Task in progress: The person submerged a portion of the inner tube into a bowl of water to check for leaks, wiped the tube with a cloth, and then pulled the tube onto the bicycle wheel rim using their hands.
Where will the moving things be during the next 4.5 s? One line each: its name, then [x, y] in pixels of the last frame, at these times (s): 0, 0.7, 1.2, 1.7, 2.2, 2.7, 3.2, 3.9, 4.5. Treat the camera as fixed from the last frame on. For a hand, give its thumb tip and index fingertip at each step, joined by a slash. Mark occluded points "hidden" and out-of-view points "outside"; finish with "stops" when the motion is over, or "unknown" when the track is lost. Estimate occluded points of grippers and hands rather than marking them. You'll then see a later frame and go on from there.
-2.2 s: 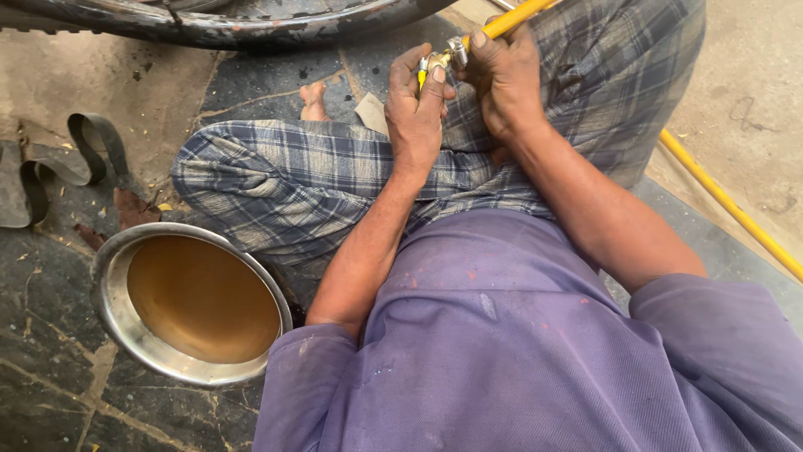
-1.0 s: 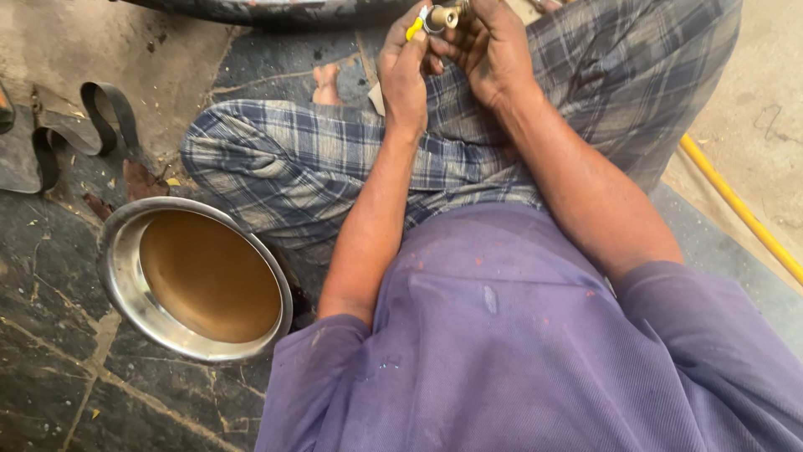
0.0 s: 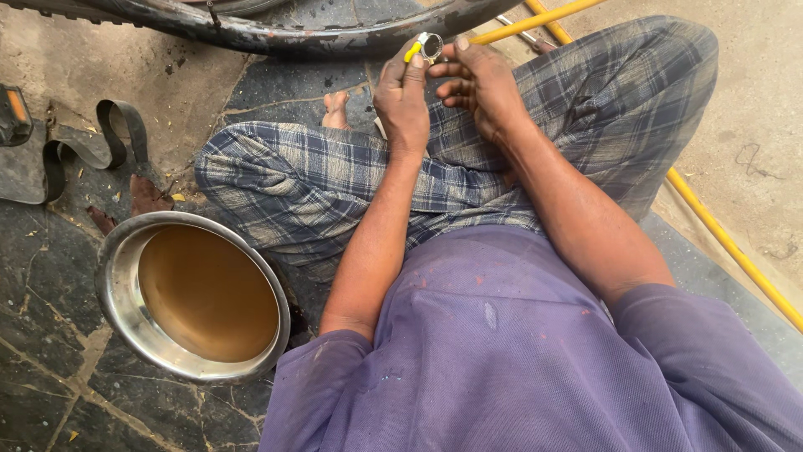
metal hose clamp with yellow key: [424, 48] [465, 71] [446, 64] [445, 60] [452, 65] [452, 74] [453, 75] [460, 56] [408, 62]
yellow air hose: [546, 18] [550, 25] [547, 22] outside [569, 17] [562, 17] stops
left hand: [418, 58]/[421, 40] [443, 69]/[450, 56] [428, 61]/[437, 62] [432, 60]/[439, 67] [433, 64]/[442, 75] [443, 71]/[448, 81] [440, 70]/[447, 82] [395, 53]/[404, 44] [393, 70]/[400, 61]
right hand: [466, 45]/[447, 60] [462, 66]/[453, 79] [448, 77]/[447, 73] [467, 53]/[458, 78] [480, 50]/[463, 99] [467, 80]/[474, 103] [455, 87]/[458, 96] [472, 56]/[481, 49] [466, 75]/[477, 45]

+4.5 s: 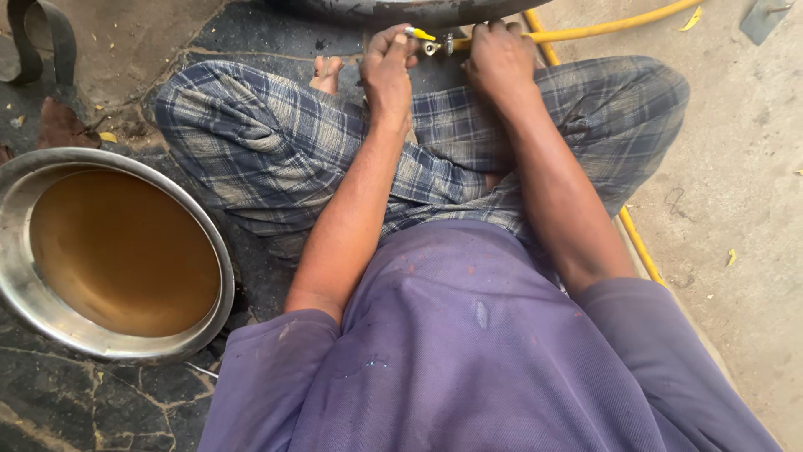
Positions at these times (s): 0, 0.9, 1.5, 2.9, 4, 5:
metal hose clamp with yellow key: [418, 33] [419, 15] [431, 6] outside hidden outside
yellow air hose: [565, 34] [556, 65] [572, 58] [544, 59] [551, 57] [551, 48]
left hand: [401, 36]/[409, 29] [400, 20]/[403, 2] [416, 28]/outside [451, 59]/[438, 19] [462, 75]/[453, 42] [464, 81]/[456, 46]
right hand: [464, 65]/[482, 39] [433, 55]/[455, 40] [445, 43]/[464, 28] outside unknown

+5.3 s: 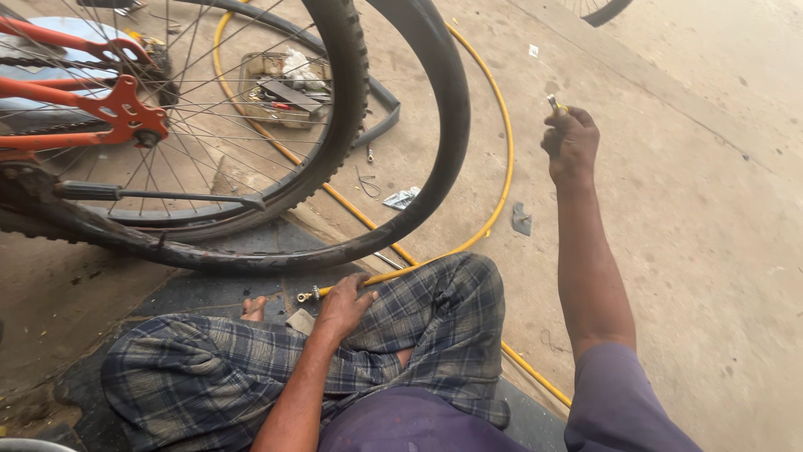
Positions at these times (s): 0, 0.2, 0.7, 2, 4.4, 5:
metal hose clamp with yellow key: [555, 105] [525, 131] [495, 165] hidden hidden hidden
yellow air hose: [420, 265] [415, 266] [413, 266] [415, 265] [444, 260] [444, 260]
black bicycle inner tube: [345, 252] [345, 252] [345, 252] [345, 252] hidden [364, 252]
right hand: [557, 116]/[559, 114] [534, 134]/[534, 132] [511, 165]/[509, 166] [480, 238]/[481, 236] [385, 267]/[388, 263] [384, 280]/[388, 273]

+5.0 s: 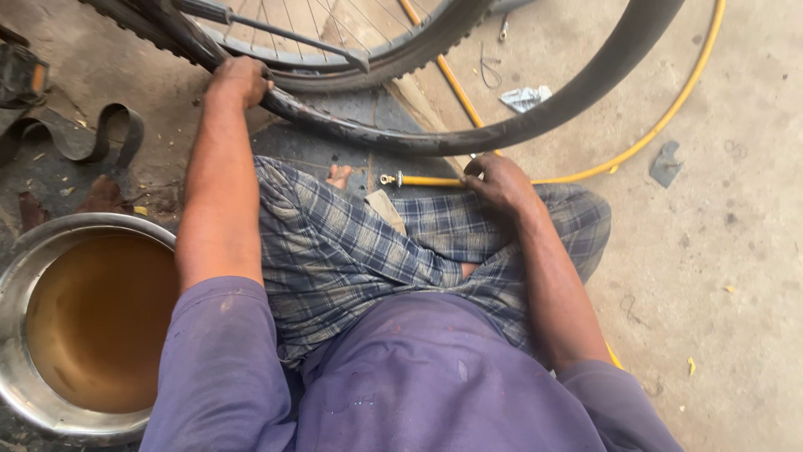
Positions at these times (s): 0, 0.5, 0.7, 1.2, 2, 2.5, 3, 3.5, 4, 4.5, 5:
black bicycle inner tube: [452, 143] [467, 169] [480, 183] [500, 176] [505, 177] [477, 187] stops
left hand: [270, 85]/[264, 78] [274, 93]/[267, 93] [271, 98]/[268, 90] [278, 101]/[286, 103] [282, 107]/[283, 112] [280, 105]/[286, 101] [281, 109]/[286, 106] stops
right hand: [464, 179]/[470, 174] [399, 190]/[398, 149] [385, 201]/[388, 158] [309, 105]/[305, 90] [304, 102]/[296, 92] [297, 102]/[290, 92] stops

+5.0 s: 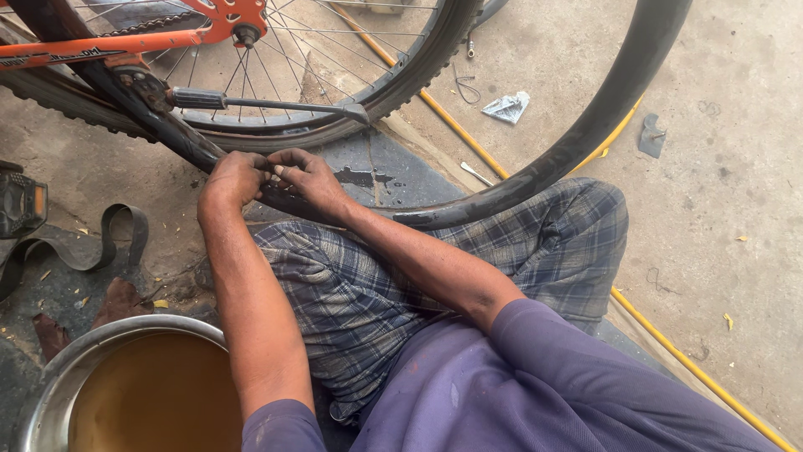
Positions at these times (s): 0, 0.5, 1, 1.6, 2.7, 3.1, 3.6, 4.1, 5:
black bicycle inner tube: [479, 205] [478, 203] [477, 203] [478, 200] [487, 192] [495, 190] [489, 196] [510, 187] [484, 188]
left hand: [268, 176]/[270, 168] [266, 176]/[269, 166] [266, 176]/[269, 166] [266, 177]/[269, 164] [263, 160]/[270, 155] [276, 158]/[278, 156] [289, 154]/[286, 147] [294, 167]/[293, 163] [283, 165]/[284, 157]
right hand: [279, 169]/[272, 160] [276, 187]/[276, 160] [276, 187]/[275, 159] [277, 187]/[275, 159] [282, 174]/[279, 146] [287, 181]/[283, 155] [287, 179]/[284, 151] [304, 178]/[301, 152] [294, 181]/[292, 150]

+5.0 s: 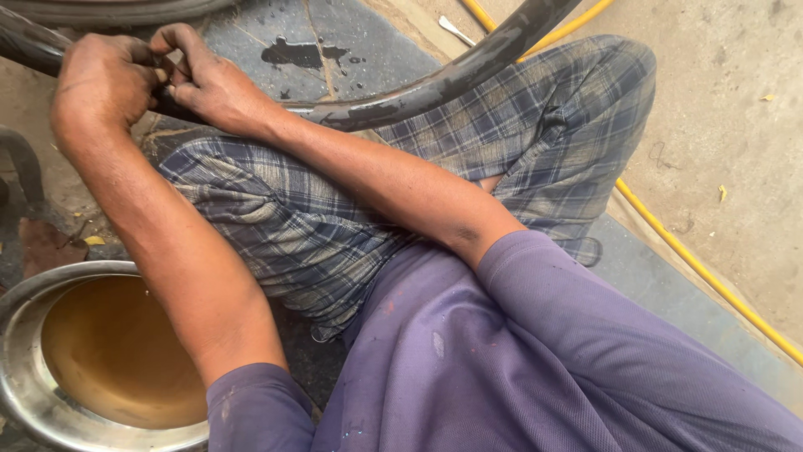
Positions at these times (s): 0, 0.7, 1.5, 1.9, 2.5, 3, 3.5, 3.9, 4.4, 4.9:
black bicycle inner tube: [452, 80] [451, 82] [447, 90] [440, 87] [435, 82] [435, 80] [431, 76] [458, 82] outside outside
left hand: [156, 69]/[155, 54] [156, 73]/[158, 56] [158, 86]/[161, 65] [155, 90]/[159, 67] [154, 89]/[160, 69] [145, 69]/[147, 55] outside [4, 39]/outside [140, 25]/[149, 51] [16, 1]/[47, 32]
right hand: [178, 92]/[160, 43] [174, 92]/[160, 45] [176, 100]/[167, 58] [175, 103]/[164, 62] [176, 105]/[163, 64] [260, 123]/[243, 95] outside outside [391, 42]/outside [286, 59]/[236, 11]

